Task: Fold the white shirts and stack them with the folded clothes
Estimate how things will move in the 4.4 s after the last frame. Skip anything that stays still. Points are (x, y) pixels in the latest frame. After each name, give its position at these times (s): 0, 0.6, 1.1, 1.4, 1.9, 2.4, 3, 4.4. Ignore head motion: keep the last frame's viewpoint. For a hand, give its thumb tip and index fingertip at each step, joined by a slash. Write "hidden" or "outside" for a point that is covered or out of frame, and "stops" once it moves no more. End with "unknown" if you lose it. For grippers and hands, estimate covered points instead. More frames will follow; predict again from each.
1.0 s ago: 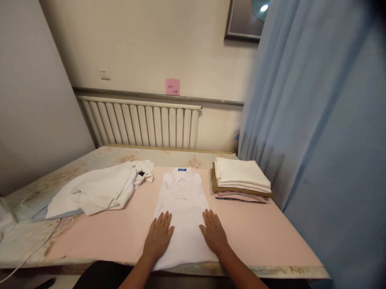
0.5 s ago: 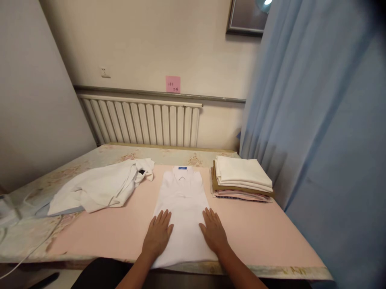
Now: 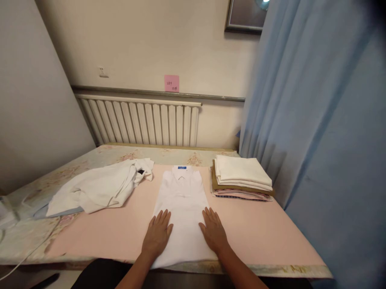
left hand: (171, 225)/(171, 213) (170, 225)/(171, 213) (171, 225)/(171, 213) (171, 225)/(171, 213) (175, 224)/(173, 214) (185, 236)/(187, 221) (178, 229)/(176, 215) (169, 217)/(168, 207)
right hand: (201, 223)/(202, 212) (201, 220)/(202, 211) (175, 239)/(175, 223) (186, 239)/(185, 222) (195, 238)/(195, 222) (195, 238)/(195, 223) (196, 239)/(195, 224) (175, 219)/(174, 208)

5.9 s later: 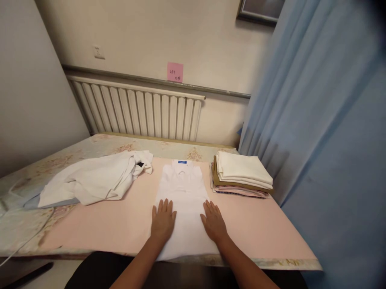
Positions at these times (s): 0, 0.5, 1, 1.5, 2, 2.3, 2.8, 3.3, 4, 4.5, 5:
white collared shirt with blue label: (183, 206) (183, 206) (183, 206) (183, 206) (183, 206) (183, 206) (183, 206) (183, 208) (183, 210) (185, 237) (185, 199)
left hand: (174, 211)/(172, 202) (186, 223)/(188, 210) (180, 224)/(180, 210) (178, 225)/(178, 211) (176, 231)/(176, 215) (172, 249)/(175, 227) (149, 256)/(166, 239) (146, 246)/(157, 232) (156, 232)/(164, 219) unknown
right hand: (203, 215)/(204, 204) (204, 215)/(204, 204) (204, 215)/(204, 204) (196, 220)/(196, 208) (198, 241)/(194, 223) (205, 258)/(202, 233) (221, 251)/(208, 238) (216, 241)/(209, 228) (211, 230)/(203, 221) (222, 258)/(216, 258) (209, 187)/(208, 190)

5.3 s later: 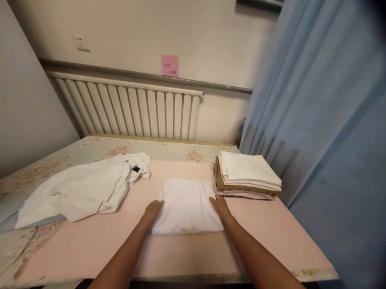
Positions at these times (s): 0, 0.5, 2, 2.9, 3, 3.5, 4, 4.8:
white collared shirt with blue label: (188, 207) (188, 211) (184, 226) stops
left hand: (163, 201)/(162, 207) (157, 219)/(158, 222) (192, 230)/(191, 213) (179, 229)/(173, 213) (179, 229)/(173, 214) (175, 226)/(169, 211) (165, 215)/(161, 203) (161, 211)/(159, 200)
right hand: (211, 197)/(211, 201) (217, 217)/(217, 221) (223, 232)/(221, 222) (194, 229)/(190, 217) (186, 233)/(182, 219) (198, 227)/(199, 212) (198, 226)/(198, 212) (183, 225)/(183, 209)

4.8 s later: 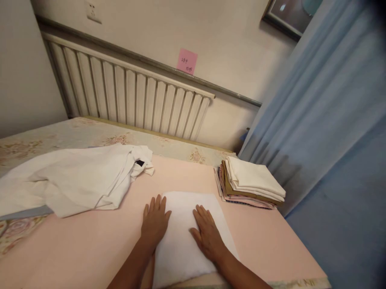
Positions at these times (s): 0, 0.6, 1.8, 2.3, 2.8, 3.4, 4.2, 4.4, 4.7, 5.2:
left hand: (168, 210)/(164, 199) (166, 211)/(164, 199) (171, 191)/(172, 191) (169, 197)/(166, 188) (168, 201)/(161, 188) (168, 204)/(160, 189) (165, 209)/(162, 191) (165, 209)/(162, 191) (165, 210)/(163, 191) (164, 209)/(162, 194)
right hand: (194, 228)/(194, 211) (186, 213)/(187, 200) (187, 212)/(186, 200) (187, 212)/(187, 200) (188, 212)/(187, 200) (187, 212)/(187, 200) (188, 213)/(187, 201) (196, 216)/(194, 204) (206, 227)/(206, 212) (211, 253)/(209, 232)

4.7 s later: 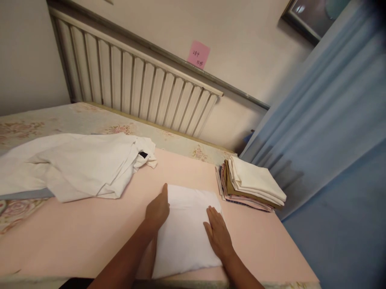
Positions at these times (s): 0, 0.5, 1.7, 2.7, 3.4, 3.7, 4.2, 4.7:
white collared shirt with blue label: (189, 228) (189, 228) (193, 229) (194, 189) (189, 208) stops
left hand: (166, 203)/(165, 185) (166, 203)/(164, 187) (165, 202)/(164, 188) (169, 183)/(165, 172) (159, 211)/(166, 211) (162, 203)/(159, 198) (163, 204)/(164, 198) (173, 218)/(173, 222)
right hand: (206, 223)/(206, 209) (210, 249)/(209, 229) (210, 199)/(211, 192) (222, 170)/(223, 169) (226, 206)/(222, 208) (220, 209)/(220, 210) (220, 215)/(216, 208) (216, 210)/(211, 211)

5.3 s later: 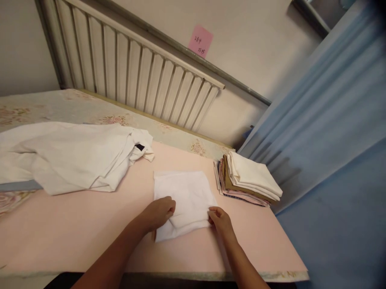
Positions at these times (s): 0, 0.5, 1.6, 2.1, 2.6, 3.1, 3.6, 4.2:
left hand: (170, 212)/(171, 215) (172, 215)/(171, 216) (182, 218)/(183, 220) (183, 212)/(183, 217) (182, 214)/(183, 217) (180, 219)/(181, 217) (185, 217)/(183, 223) (176, 234)/(184, 227)
right hand: (210, 212)/(209, 210) (209, 215)/(206, 209) (194, 216)/(194, 216) (194, 212)/(194, 213) (194, 213)/(195, 213) (198, 218)/(199, 215) (204, 220)/(198, 223) (205, 225)/(199, 223)

